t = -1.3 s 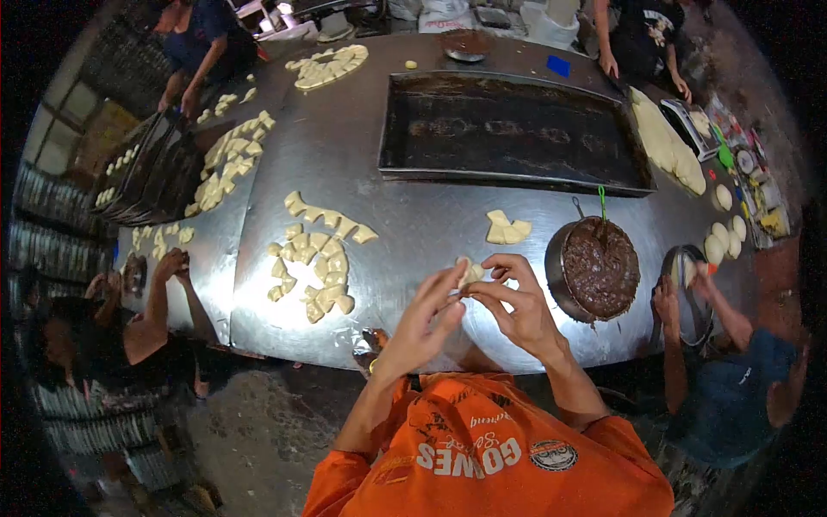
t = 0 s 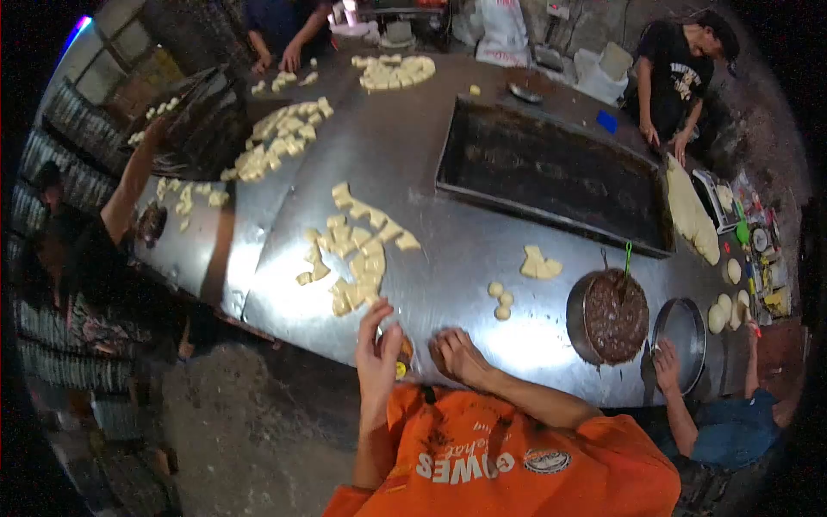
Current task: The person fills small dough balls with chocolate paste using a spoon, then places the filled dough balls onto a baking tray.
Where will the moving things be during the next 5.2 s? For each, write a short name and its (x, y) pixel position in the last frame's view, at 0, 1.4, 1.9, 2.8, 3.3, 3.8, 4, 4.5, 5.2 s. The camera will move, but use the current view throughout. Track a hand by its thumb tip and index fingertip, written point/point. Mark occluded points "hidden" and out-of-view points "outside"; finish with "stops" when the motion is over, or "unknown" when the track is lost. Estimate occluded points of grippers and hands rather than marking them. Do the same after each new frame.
cluster of four filled dough balls: (500, 300) (504, 292) (497, 298) (477, 318) (471, 305) (480, 241) (475, 181) (467, 177) (467, 177)
left hand: (397, 329)/(389, 309) (464, 330)/(467, 297) (488, 306)/(493, 284) (471, 332)/(476, 303) (466, 325)/(462, 287) (487, 242)/(490, 233) (481, 185)/(481, 178) (532, 206)/(521, 188) (450, 284)/(444, 273)
right hand: (446, 346)/(443, 336) (504, 307)/(504, 303) (500, 316)/(514, 305) (481, 331)/(483, 306) (492, 321)/(501, 289) (518, 312)/(520, 299) (526, 312)/(528, 300) (534, 309)/(533, 300) (539, 298)/(539, 290)

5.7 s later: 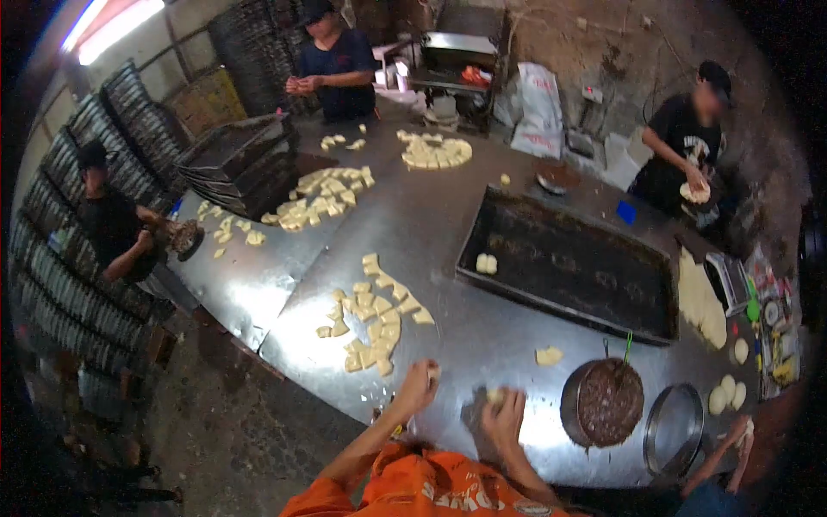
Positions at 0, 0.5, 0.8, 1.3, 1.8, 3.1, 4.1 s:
small dough ball: (433, 372) hidden hidden hidden hidden (476, 339) (476, 339)
small dough ball: (495, 396) hidden hidden hidden hidden (486, 366) (486, 366)
small dough ball: (543, 357) (543, 357) (543, 357) (543, 357) (543, 357) (470, 400) hidden
small dough ball: (554, 354) (554, 354) (554, 354) (554, 354) (554, 354) (518, 400) hidden
left hand: (436, 377)/(434, 363) (455, 382)/(455, 369) (459, 375)/(456, 364) (453, 359)/(450, 348) (461, 362)/(459, 352) (475, 394)/(477, 380) (465, 384)/(459, 375)
right hand: (490, 403)/(501, 388) (473, 419)/(476, 415) (467, 413)/(470, 411) (483, 396)/(485, 394) (475, 406)/(476, 400) (509, 405)/(510, 399) (499, 409)/(500, 406)

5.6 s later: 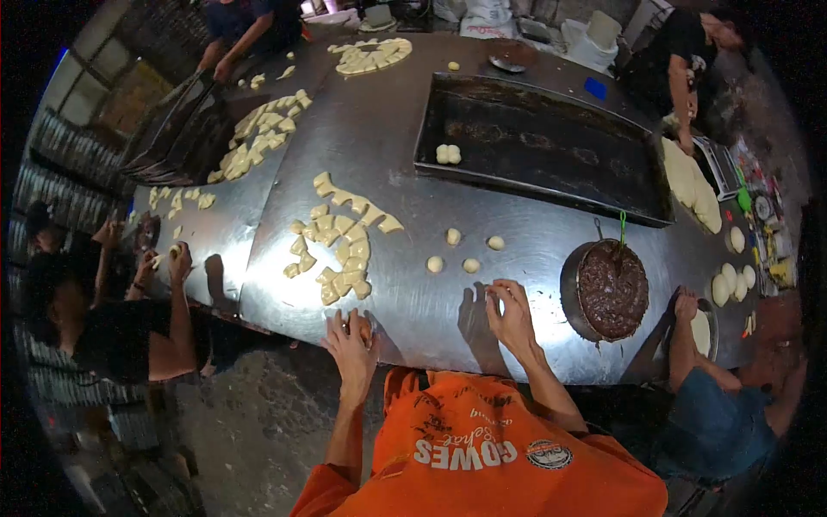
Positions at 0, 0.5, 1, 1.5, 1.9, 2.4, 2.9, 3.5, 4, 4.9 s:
small dough ball: (495, 242) (500, 239) (523, 283) (546, 313) (597, 303) (589, 292) (569, 314) (541, 289) (505, 313) (472, 314)
left hand: (370, 336)/(352, 310) (496, 256)/(506, 240) (512, 283)/(516, 280) (533, 312)/(531, 306) (543, 325)/(547, 303) (531, 306)/(531, 291) (556, 304)/(560, 281) (516, 324)/(525, 257) (494, 308)/(498, 287) (406, 307)/(400, 289)
right hand: (492, 299)/(492, 291) (489, 315)/(487, 306) (518, 291)/(518, 274) (552, 319)/(545, 306) (590, 310)/(593, 304) (587, 296)/(588, 291) (581, 313)/(574, 303) (541, 316)/(547, 294) (516, 315)/(515, 304) (484, 320)/(482, 310)

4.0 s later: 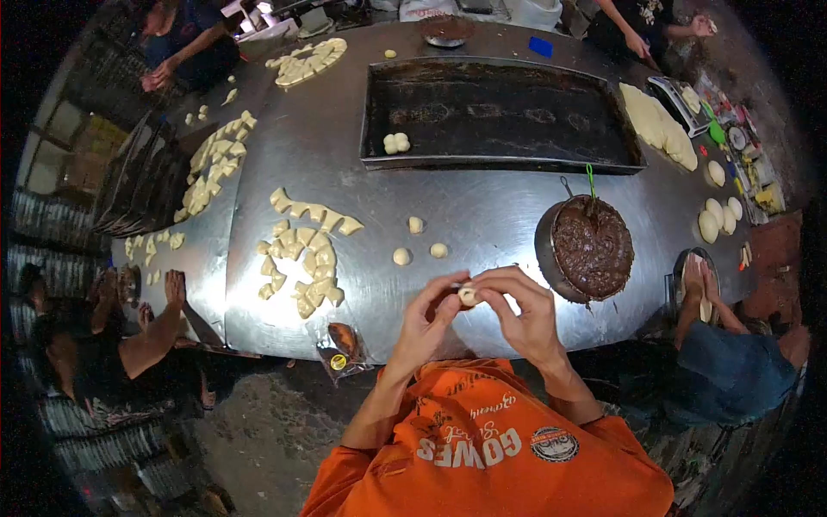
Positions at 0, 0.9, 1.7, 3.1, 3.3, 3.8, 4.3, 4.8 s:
small dough ball: (438, 251) (438, 251) (438, 251) (510, 288) (566, 260) (545, 272) (493, 260) (475, 279)
small dough ball: (468, 296) (447, 300) hidden (454, 265) stops
left hand: (456, 293)/(458, 270) (370, 308)/(360, 291) (426, 267)/(429, 250) (503, 289)/(503, 284) (507, 288)/(507, 273) (526, 286)/(530, 259) (447, 242)/(465, 225) (468, 300)/(472, 268)
right hand: (480, 297)/(476, 285) (460, 304)/(456, 294) (443, 303)/(438, 290) (531, 288)/(522, 276) (571, 265)/(571, 256) (565, 267)/(558, 259) (503, 281)/(507, 249) (482, 284)/(481, 273)

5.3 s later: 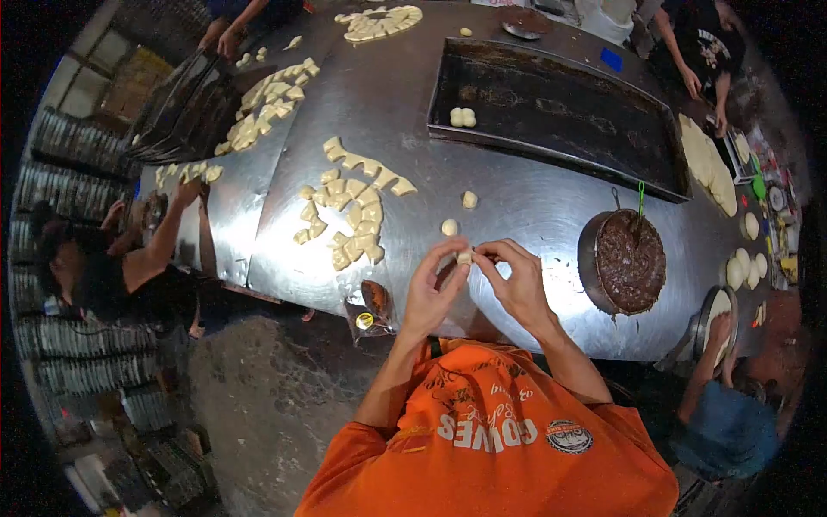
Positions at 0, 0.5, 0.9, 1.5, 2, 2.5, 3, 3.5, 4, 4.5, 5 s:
small dough ball: (464, 257) hidden hidden hidden hidden hidden hidden (516, 259) stops
small dough ball: (450, 227) (450, 227) (450, 227) (453, 229) (468, 232) (528, 254) (610, 260) (600, 264) (538, 244) (536, 255) (491, 247)
left hand: (467, 270)/(462, 246) (411, 266)/(403, 247) (405, 266)/(399, 248) (450, 235)/(460, 217) (460, 228)/(470, 228) (521, 251)/(519, 248) (546, 271)/(548, 256) (559, 275)/(562, 251) (514, 229)/(518, 210) (523, 277)/(532, 236) (479, 258)/(482, 243)
right hand: (480, 263)/(480, 252) (456, 288)/(451, 279) (458, 299)/(450, 288) (468, 285)/(468, 273) (501, 251)/(507, 233) (544, 258)/(534, 244) (612, 269)/(613, 260) (608, 265)/(603, 257) (560, 265)/(557, 240) (535, 265)/(539, 249) (498, 256)/(499, 242)

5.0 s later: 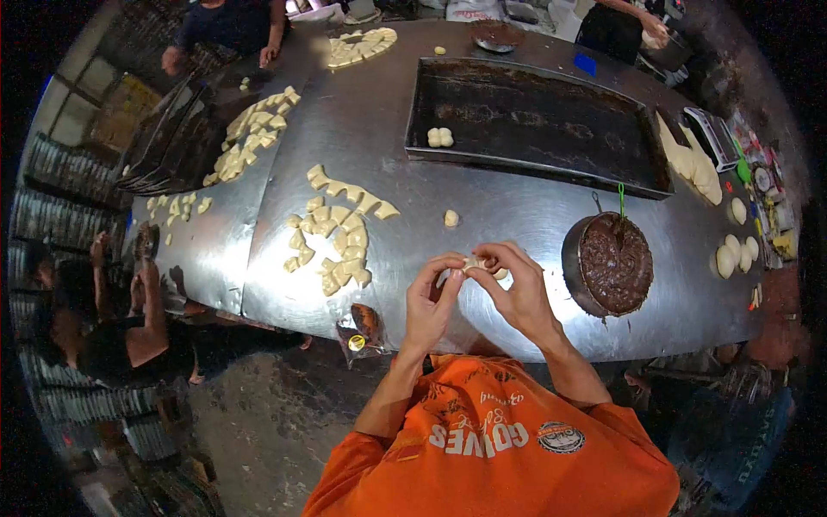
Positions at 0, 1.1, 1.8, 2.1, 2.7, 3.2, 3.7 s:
small dough ball: (451, 218) (451, 218) (458, 222) (421, 256) (496, 271) (582, 273) (591, 272)
small dough ball: (470, 264) hidden hidden (467, 304) hidden hidden hidden
left hand: (458, 275)/(461, 260) (406, 250)/(407, 235) (456, 214)/(456, 213) (417, 254)/(420, 246) (493, 277)/(493, 263) (537, 294)/(534, 267) (525, 278)/(521, 249)
right hand: (476, 272)/(476, 259) (435, 318)/(428, 304) (454, 308)/(457, 302) (465, 311)/(471, 298) (503, 279)/(499, 261) (579, 280)/(579, 269) (594, 271)/(592, 266)

